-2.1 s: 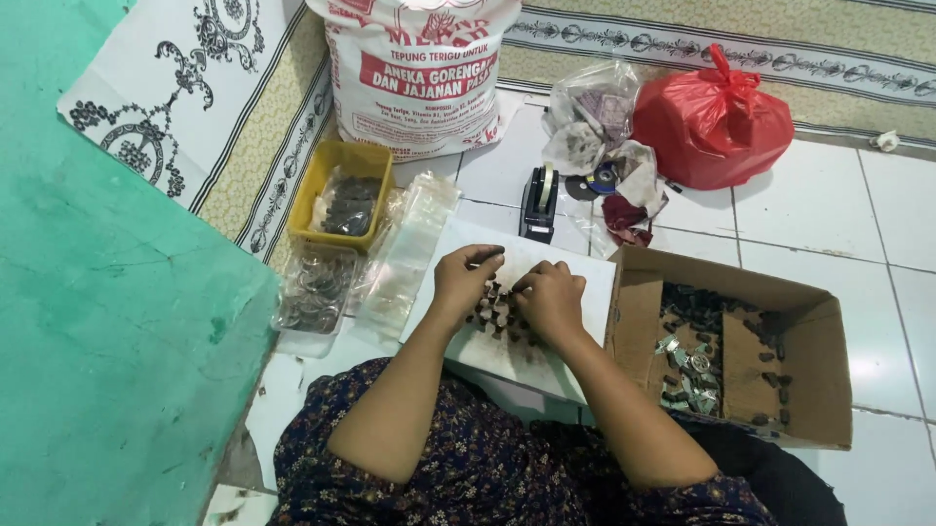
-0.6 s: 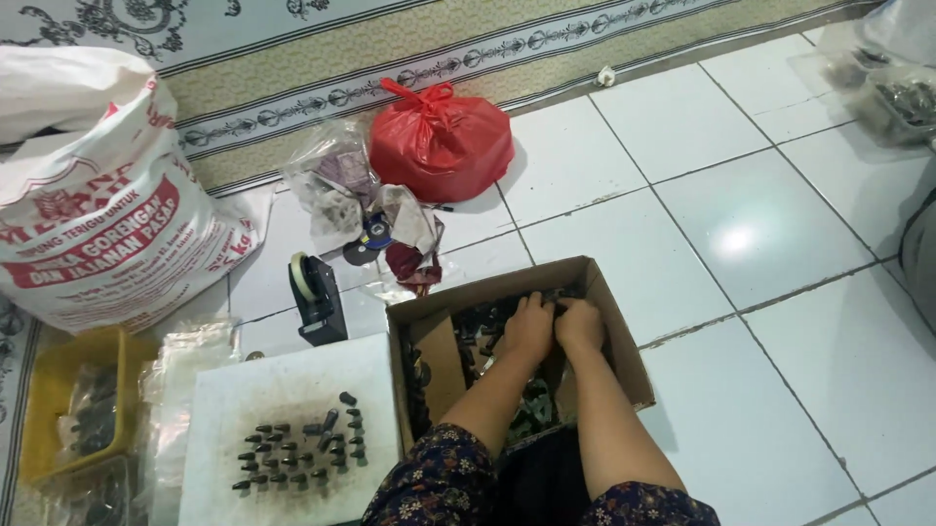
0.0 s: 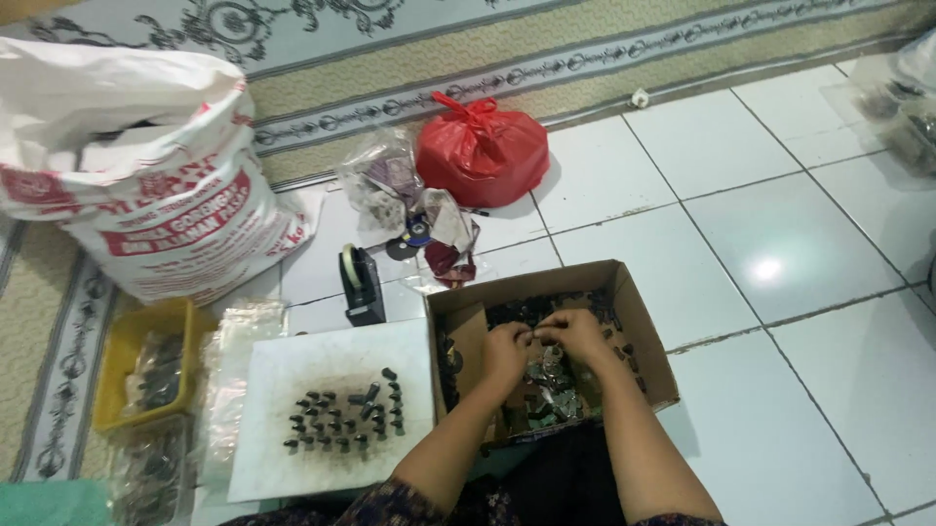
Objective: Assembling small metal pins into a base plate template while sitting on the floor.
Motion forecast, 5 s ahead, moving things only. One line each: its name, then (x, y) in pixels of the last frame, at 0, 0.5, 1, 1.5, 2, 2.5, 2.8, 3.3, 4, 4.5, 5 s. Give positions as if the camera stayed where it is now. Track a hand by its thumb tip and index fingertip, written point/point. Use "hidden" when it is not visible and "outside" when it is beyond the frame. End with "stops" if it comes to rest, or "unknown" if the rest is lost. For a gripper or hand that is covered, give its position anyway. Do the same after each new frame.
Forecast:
small black pin piece: hidden (487, 395) (461, 402) (457, 395) (464, 403) (476, 414) (474, 417) (462, 404) (353, 383) (355, 378) hidden
left hand: (527, 332)/(529, 331) (486, 394)/(490, 390) (455, 404)/(462, 397) (458, 399)/(461, 392) (461, 398)/(462, 393) (471, 408)/(470, 400) (469, 412)/(467, 405) (457, 407)/(455, 397) (347, 385)/(352, 375) (335, 365)/(337, 357) (328, 368)/(328, 357)
right hand: (537, 332)/(539, 327) (503, 355)/(509, 353) (475, 389)/(481, 371) (462, 396)/(462, 375) (468, 406)/(456, 393) (478, 418)/(474, 402) (476, 419)/(474, 400) (466, 411)/(463, 399) (355, 395)/(358, 376) (360, 383)/(361, 374) (361, 379)/(358, 369)

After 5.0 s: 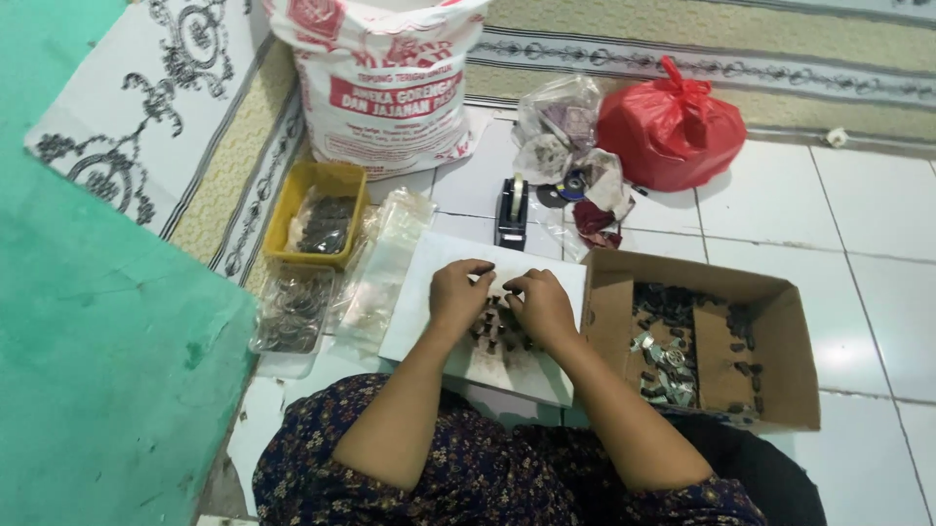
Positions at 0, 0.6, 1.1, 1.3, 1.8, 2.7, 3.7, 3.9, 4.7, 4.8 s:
small black pin piece: hidden hidden hidden hidden (671, 318) (621, 324) (588, 365) (587, 368) (546, 301) (528, 293)
left hand: (490, 276)/(489, 267) (658, 289)/(658, 280) (666, 315)/(657, 305) (663, 310)/(657, 304) (677, 314)/(675, 311) (628, 330)/(614, 317) (586, 368)/(578, 359) (584, 367)/(579, 362) (546, 304)/(536, 291) (509, 286)/(505, 275)
right hand: (511, 297)/(509, 289) (744, 301)/(747, 293) (688, 315)/(689, 307) (690, 314)/(688, 304) (680, 305)/(679, 303) (653, 320)/(654, 304) (600, 373)/(593, 355) (597, 376)/(590, 360) (554, 306)/(555, 291) (536, 296)/(538, 285)

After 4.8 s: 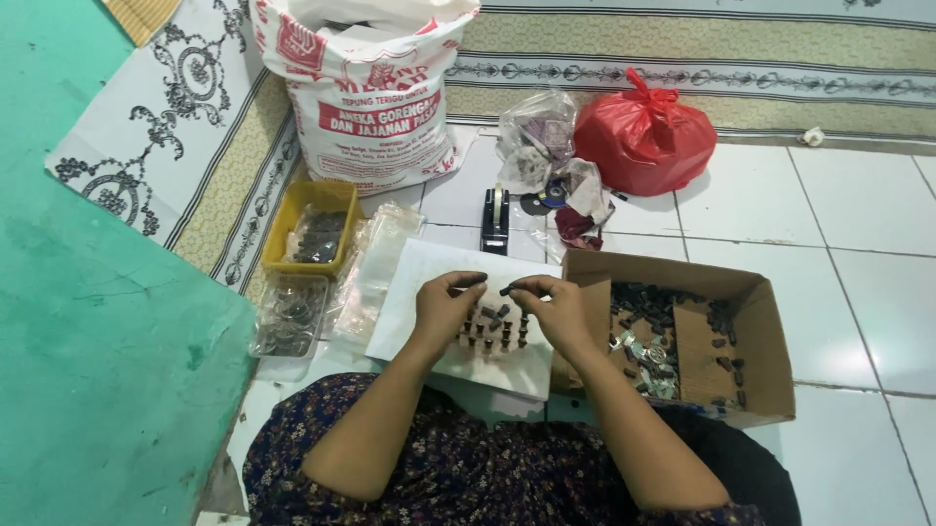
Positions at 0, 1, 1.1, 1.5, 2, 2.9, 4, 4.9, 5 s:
small black pin piece: hidden hidden hidden hidden hidden hidden (557, 335) (561, 362) (560, 362)
left hand: (485, 286)/(483, 276) (484, 272)/(487, 264) (510, 266)/(510, 258) (645, 300)/(652, 290) (641, 313)/(643, 309) (633, 297)/(632, 310) (542, 330)/(550, 334) (554, 353)/(555, 358) (554, 353)/(554, 358)
right hand: (512, 294)/(514, 284) (542, 288)/(539, 275) (587, 278)/(587, 266) (697, 302)/(699, 294) (669, 317)/(663, 308) (685, 297)/(684, 295) (569, 327)/(565, 315) (570, 364)/(564, 352) (566, 362)/(561, 352)

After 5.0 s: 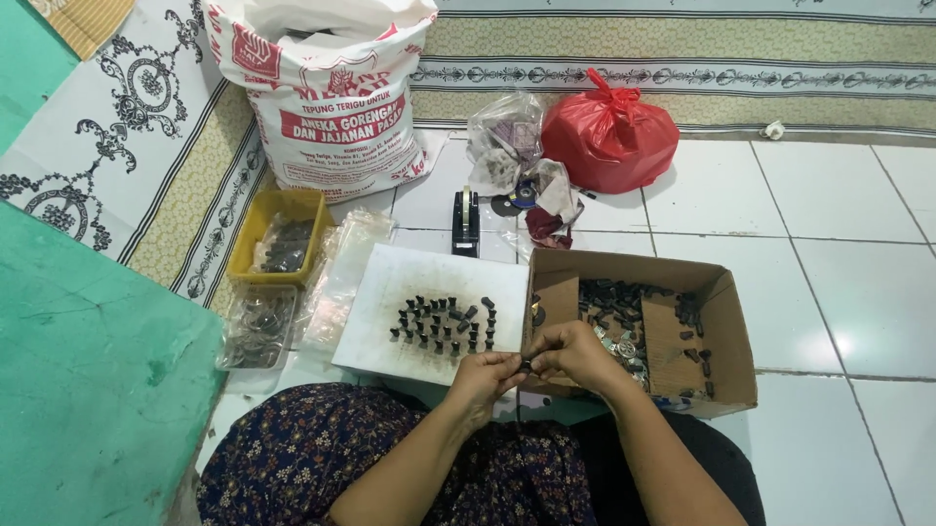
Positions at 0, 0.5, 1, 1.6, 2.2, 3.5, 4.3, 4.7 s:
small black pin piece: (525, 365) (487, 316) (406, 294) (388, 319) stops
left hand: (520, 356)/(522, 361) (485, 318)/(483, 310) (405, 292)/(404, 289) (382, 297)/(381, 292) (383, 301)/(380, 294) (606, 319)/(607, 317) (606, 316)/(598, 313) (568, 326)/(561, 324)
right hand: (529, 364)/(525, 354) (494, 321)/(492, 306) (408, 295)/(408, 286) (398, 315)/(397, 314) (411, 313)/(408, 309) (630, 319)/(626, 321) (622, 303)/(609, 300) (620, 295)/(620, 287)

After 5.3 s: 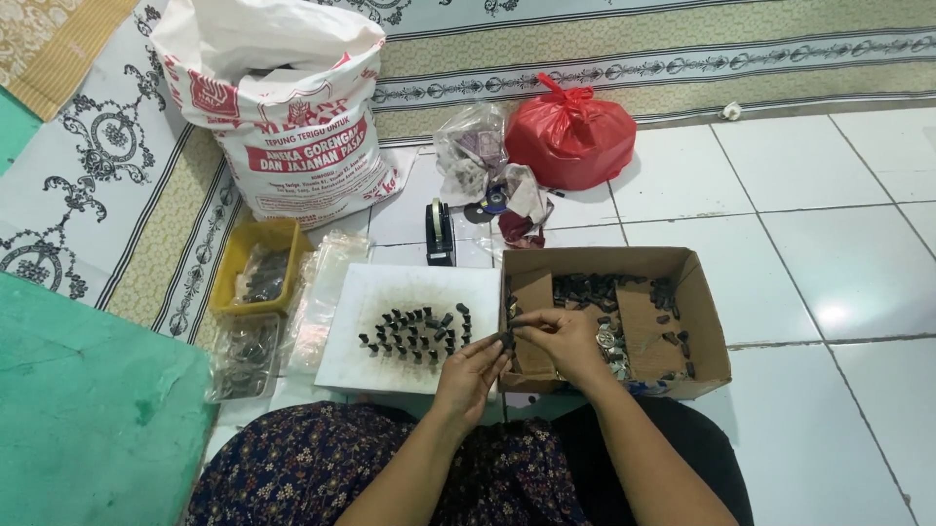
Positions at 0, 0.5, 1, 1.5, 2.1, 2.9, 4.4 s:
small black pin piece: (507, 338) (500, 342) (510, 350) (483, 324) (367, 324) hidden (365, 325)
left hand: (502, 344)/(502, 339) (498, 344)/(496, 340) (505, 351)/(503, 347) (478, 323)/(476, 318) (361, 318)/(364, 307) (359, 311)/(360, 298) (587, 312)/(590, 298)
right hand: (518, 334)/(512, 317) (514, 339)/(505, 327) (517, 351)/(510, 341) (485, 331)/(482, 318) (373, 324)/(374, 323) (399, 312)/(400, 308) (604, 307)/(601, 308)

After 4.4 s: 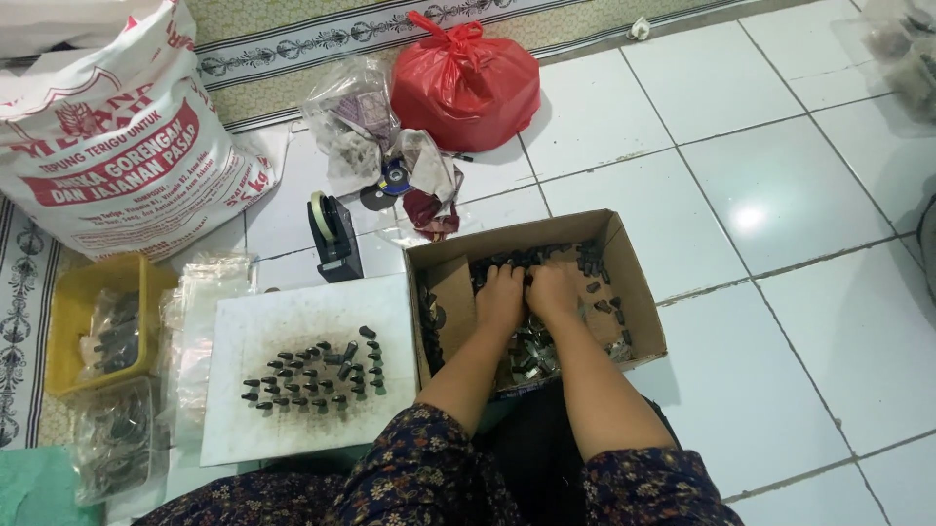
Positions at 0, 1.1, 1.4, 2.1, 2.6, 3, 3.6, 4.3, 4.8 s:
small black pin piece: hidden (487, 325) (447, 339) (429, 350) (445, 361) (437, 356) (443, 359) (441, 348) (436, 348)
left hand: (516, 292)/(517, 277) (488, 323)/(485, 321) (447, 348)/(444, 335) (424, 347)/(435, 343) (439, 355)/(446, 350) (432, 350)/(441, 346) (438, 354)/(445, 348) (432, 350)/(439, 340) (432, 346)/(439, 340)
right hand: (534, 281)/(531, 282) (535, 270)/(531, 267) (467, 322)/(475, 295) (436, 356)/(425, 346) (447, 375)/(438, 356) (434, 360)/(432, 339) (445, 362)/(436, 353) (440, 353)/(437, 337) (439, 349)/(433, 335)

